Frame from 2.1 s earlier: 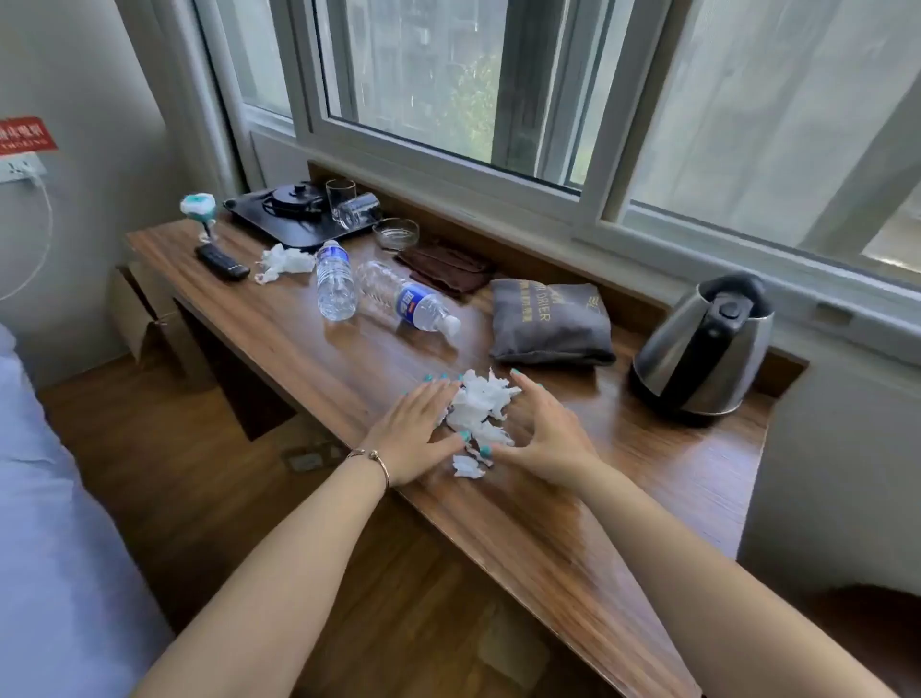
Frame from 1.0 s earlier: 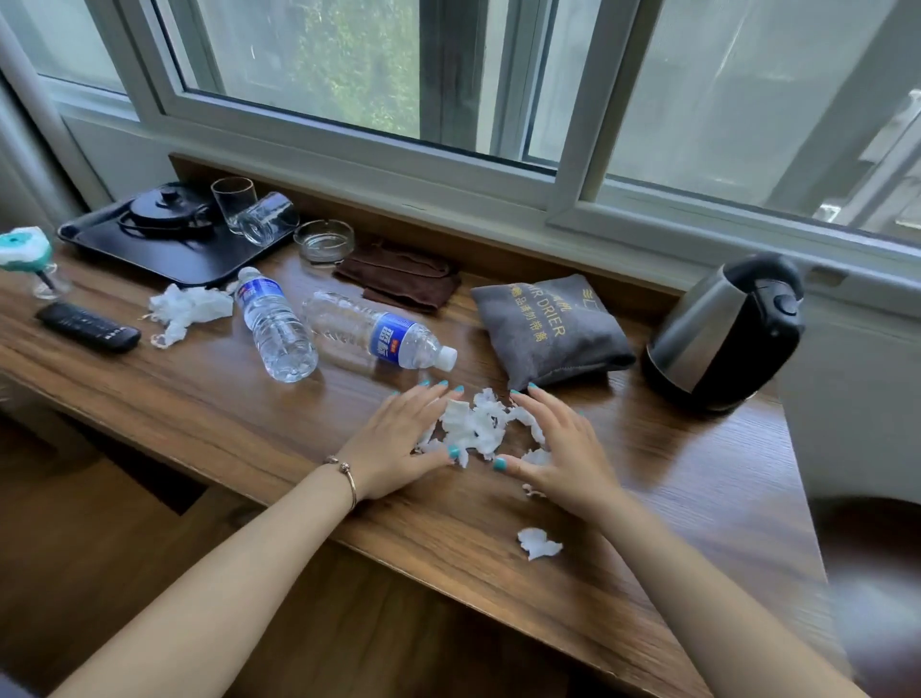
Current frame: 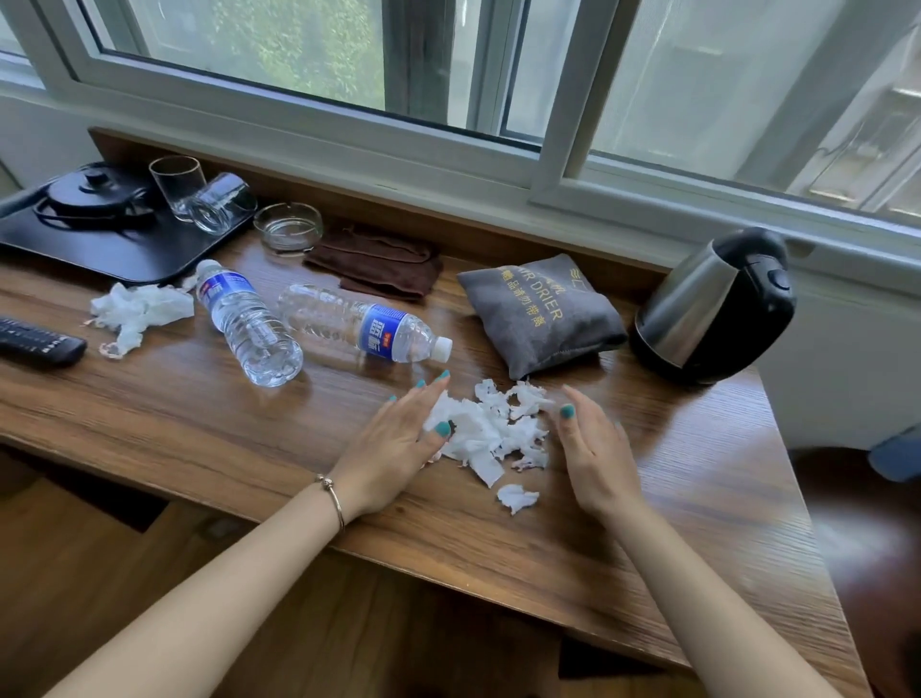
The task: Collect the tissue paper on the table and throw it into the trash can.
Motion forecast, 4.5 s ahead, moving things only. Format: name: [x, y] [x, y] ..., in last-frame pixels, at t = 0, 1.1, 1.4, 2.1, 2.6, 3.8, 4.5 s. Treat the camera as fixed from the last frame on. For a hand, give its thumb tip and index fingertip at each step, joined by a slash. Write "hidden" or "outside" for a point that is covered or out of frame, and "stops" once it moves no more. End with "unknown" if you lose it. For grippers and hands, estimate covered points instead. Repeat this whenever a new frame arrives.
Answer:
pile of torn white tissue: [489, 426] [497, 431] [486, 414] [512, 383] [821, 465] outside outside
left hand: [449, 425]/[451, 375] [486, 446]/[483, 398] [464, 421]/[481, 398] [500, 366]/[498, 373] [736, 414]/[732, 454] outside outside
right hand: [574, 406]/[563, 386] [496, 466]/[506, 412] [485, 434]/[483, 402] [529, 375]/[513, 407] [742, 431]/[726, 468] outside outside

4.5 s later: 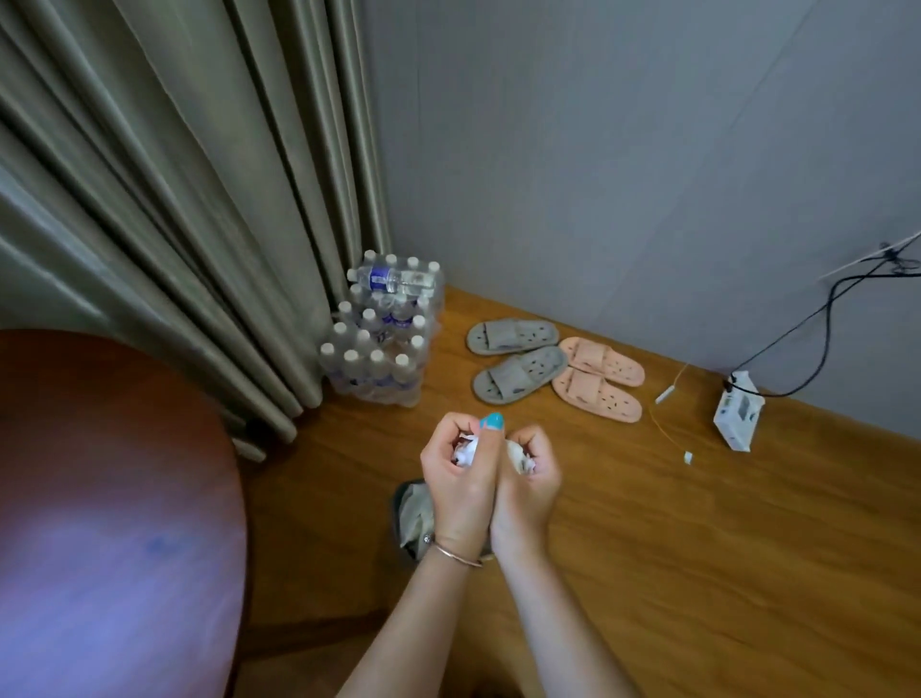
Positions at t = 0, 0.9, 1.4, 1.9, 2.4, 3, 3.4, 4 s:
pile of torn white tissue: [486, 453] [460, 497] [466, 535] stops
left hand: [496, 424]/[485, 445] [448, 480]/[450, 495] [451, 482]/[455, 498] [481, 455]/[480, 468] [433, 312]/[437, 331] unknown
right hand: [485, 434]/[502, 459] [452, 483]/[463, 497] [451, 486]/[460, 491] [475, 461]/[483, 468] [452, 322]/[471, 294] unknown

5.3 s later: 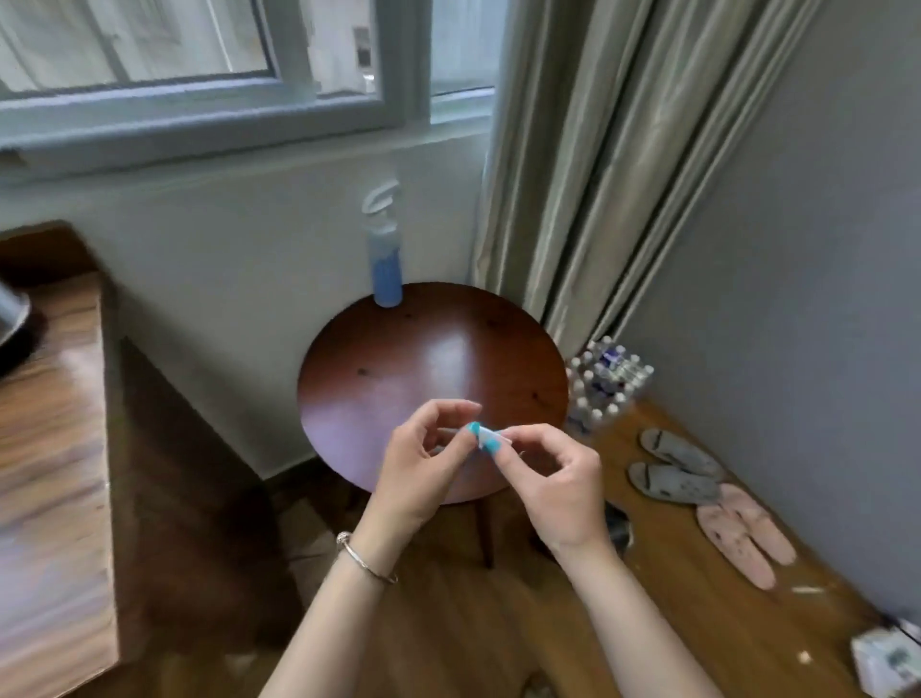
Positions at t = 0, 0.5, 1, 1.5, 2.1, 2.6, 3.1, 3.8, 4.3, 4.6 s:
small white tissue scrap: [488, 436] [661, 486] [639, 512] [607, 511] [600, 515] hidden hidden hidden hidden hidden
left hand: [475, 432]/[480, 412] [646, 489]/[652, 489] [623, 514]/[627, 515] [594, 510]/[600, 511] [589, 517]/[593, 516] [609, 491]/[618, 488] [660, 418]/[668, 409] [184, 353]/[174, 328] outside outside
right hand: [489, 441]/[493, 438] [644, 495]/[653, 491] [626, 523]/[631, 519] [597, 520]/[603, 514] [591, 525]/[596, 516] [616, 505]/[622, 494] [659, 426]/[669, 409] [225, 366]/[221, 332] outside outside

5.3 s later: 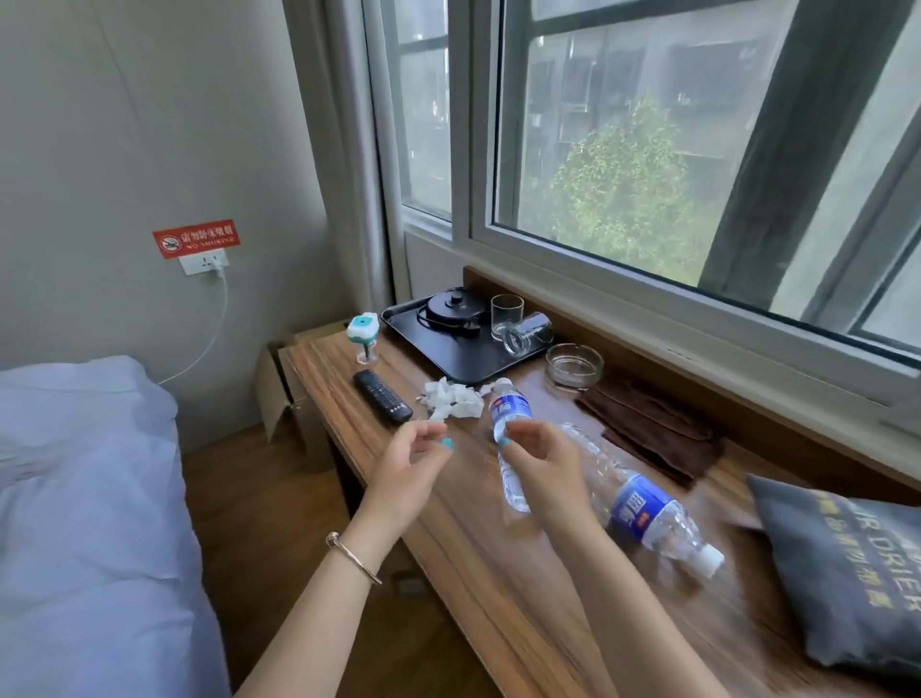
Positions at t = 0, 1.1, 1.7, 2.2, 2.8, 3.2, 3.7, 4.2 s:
crumpled white tissue wad: [452, 399] [445, 390] [451, 392] [440, 399] [455, 412] [455, 411] [469, 390] [554, 451]
left hand: [449, 439]/[450, 426] [428, 393]/[443, 375] [433, 388]/[448, 380] [423, 392]/[440, 382] [447, 410]/[467, 403] [448, 406]/[447, 401] [461, 387]/[456, 383] [542, 442]/[540, 441]
right hand: [503, 444]/[503, 429] [437, 392]/[471, 372] [444, 388]/[485, 370] [438, 406]/[467, 380] [446, 414]/[466, 401] [457, 411]/[461, 420] [470, 396]/[464, 398] [556, 462]/[548, 454]

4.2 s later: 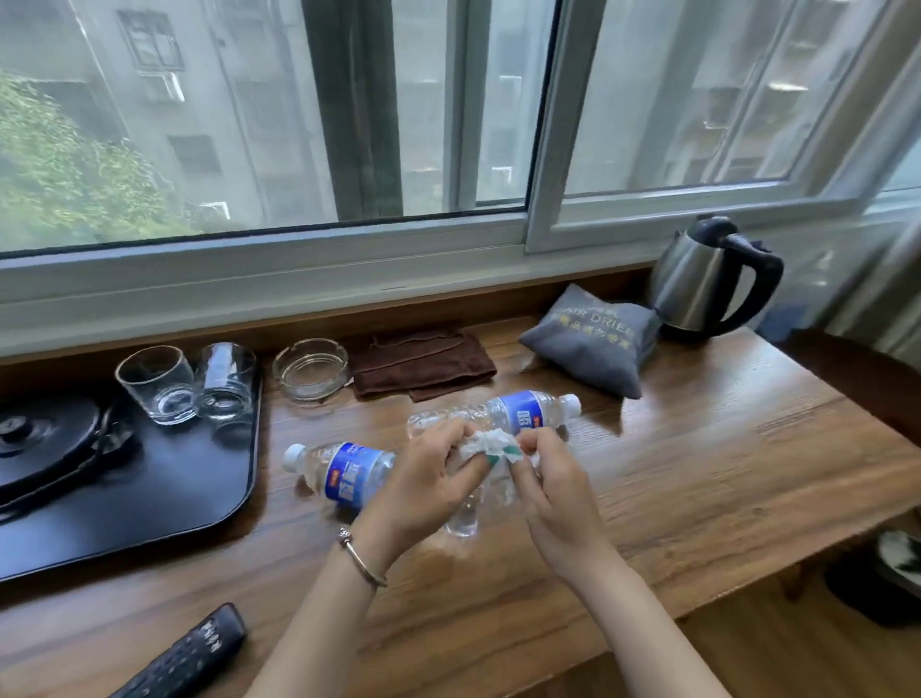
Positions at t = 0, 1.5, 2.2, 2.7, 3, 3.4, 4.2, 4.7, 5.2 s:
crumpled white tissue wad: [494, 448] outside outside outside outside outside outside outside outside
left hand: [493, 451]/[483, 453] outside outside outside outside outside outside outside outside
right hand: [510, 453]/[505, 454] outside outside outside outside outside outside outside outside

